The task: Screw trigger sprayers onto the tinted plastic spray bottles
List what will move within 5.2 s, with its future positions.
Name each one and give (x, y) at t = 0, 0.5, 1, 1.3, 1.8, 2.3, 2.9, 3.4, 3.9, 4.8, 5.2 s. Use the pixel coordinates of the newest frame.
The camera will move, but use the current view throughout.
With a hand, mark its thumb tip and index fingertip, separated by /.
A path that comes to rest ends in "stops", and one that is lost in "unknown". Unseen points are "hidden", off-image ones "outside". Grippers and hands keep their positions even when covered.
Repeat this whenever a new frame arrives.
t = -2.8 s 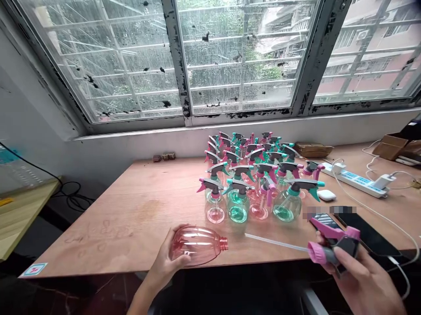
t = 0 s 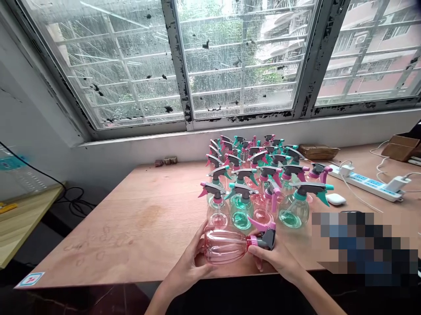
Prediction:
left hand: (218, 265)/(207, 220) (218, 266)/(205, 219) (217, 266)/(207, 220) (216, 271)/(207, 222) (218, 278)/(210, 223) (220, 278)/(208, 221) (217, 271)/(205, 221) (218, 269)/(212, 226) (218, 270)/(206, 221) (215, 262)/(205, 220) (216, 269)/(209, 223)
right hand: (248, 246)/(250, 248) (246, 247)/(255, 257) (247, 243)/(254, 253) (247, 250)/(247, 244) (248, 248)/(248, 244) (249, 246)/(248, 242) (249, 247)/(248, 241) (248, 243)/(247, 243) (248, 246)/(249, 247) (249, 247)/(248, 242) (250, 247)/(250, 244)

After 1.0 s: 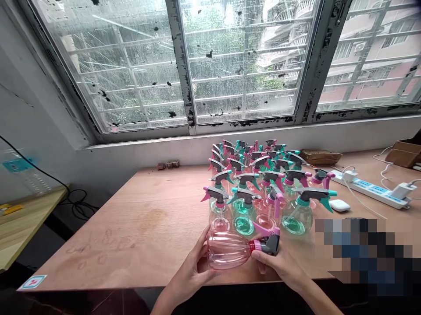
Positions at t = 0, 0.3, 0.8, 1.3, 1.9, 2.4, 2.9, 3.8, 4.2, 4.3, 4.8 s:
left hand: (220, 272)/(210, 225) (219, 277)/(210, 227) (222, 284)/(213, 228) (223, 284)/(210, 226) (220, 277)/(207, 225) (221, 275)/(215, 230) (221, 276)/(209, 226) (218, 268)/(208, 224) (220, 275)/(211, 227) stops
right hand: (251, 249)/(258, 260) (250, 256)/(250, 250) (251, 254)/(251, 250) (252, 252)/(252, 248) (252, 253)/(251, 247) (251, 249)/(250, 249) (251, 252)/(252, 253) (253, 253)/(251, 247) stops

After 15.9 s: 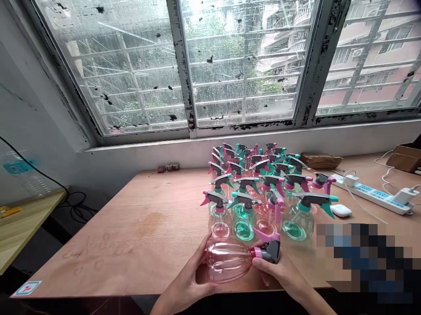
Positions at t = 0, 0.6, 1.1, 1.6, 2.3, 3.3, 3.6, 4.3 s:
left hand: (220, 288)/(211, 232) (222, 290)/(213, 232) (222, 296)/(213, 233) (221, 297)/(210, 232) (222, 295)/(210, 232) (221, 292)/(209, 231) (221, 290)/(212, 234) (219, 285)/(210, 232)

